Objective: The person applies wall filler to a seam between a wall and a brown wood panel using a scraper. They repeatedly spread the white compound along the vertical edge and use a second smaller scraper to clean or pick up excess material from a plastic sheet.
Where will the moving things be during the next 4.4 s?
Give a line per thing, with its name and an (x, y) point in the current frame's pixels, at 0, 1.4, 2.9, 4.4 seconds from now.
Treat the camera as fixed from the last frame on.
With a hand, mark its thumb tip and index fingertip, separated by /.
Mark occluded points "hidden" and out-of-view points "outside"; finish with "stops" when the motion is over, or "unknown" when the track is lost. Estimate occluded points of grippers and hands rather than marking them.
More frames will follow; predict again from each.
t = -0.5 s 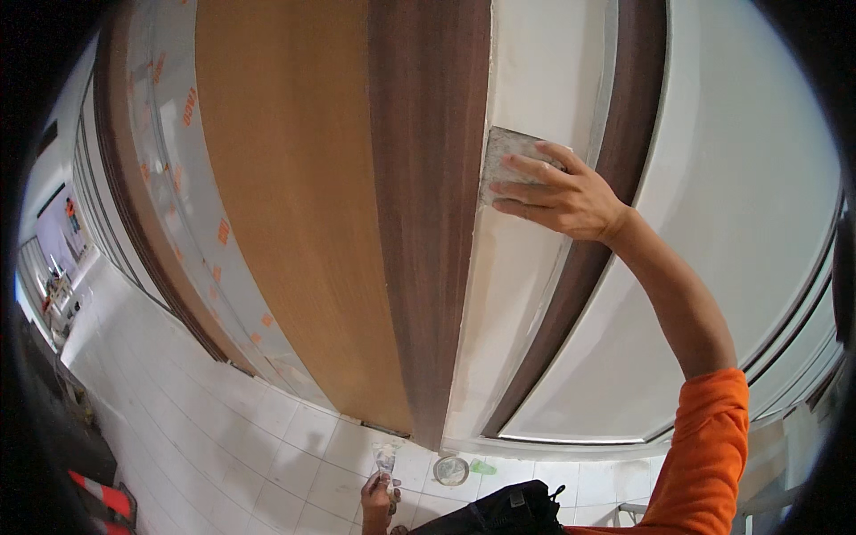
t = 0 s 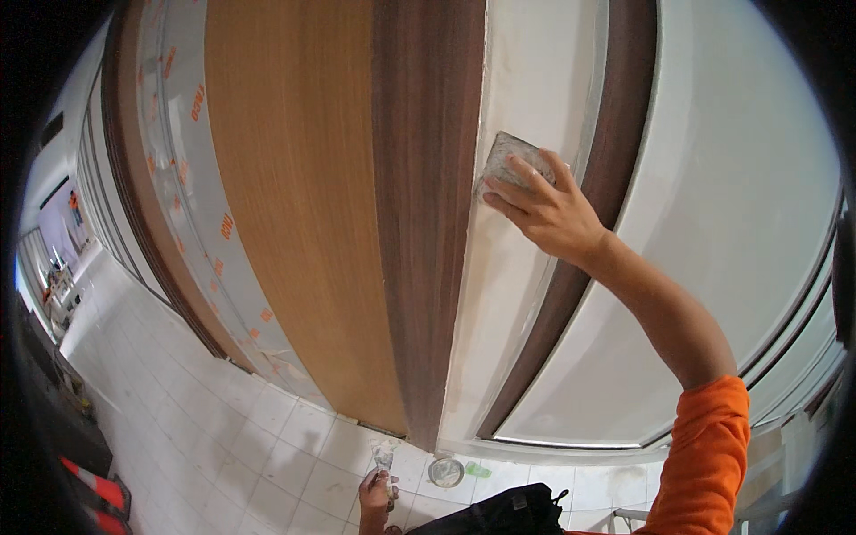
wide rectangular metal scraper: (516, 166) (510, 232) (492, 410) (501, 431)
small putty knife with handle: (384, 471) (353, 452) (437, 451) (445, 454)
left hand: (384, 474)/(389, 472) (351, 457)/(357, 456) (430, 462)/(439, 452) (446, 464)/(445, 452)
right hand: (513, 217)/(495, 200) (492, 269)/(486, 241) (493, 416)/(491, 407) (509, 429)/(504, 423)

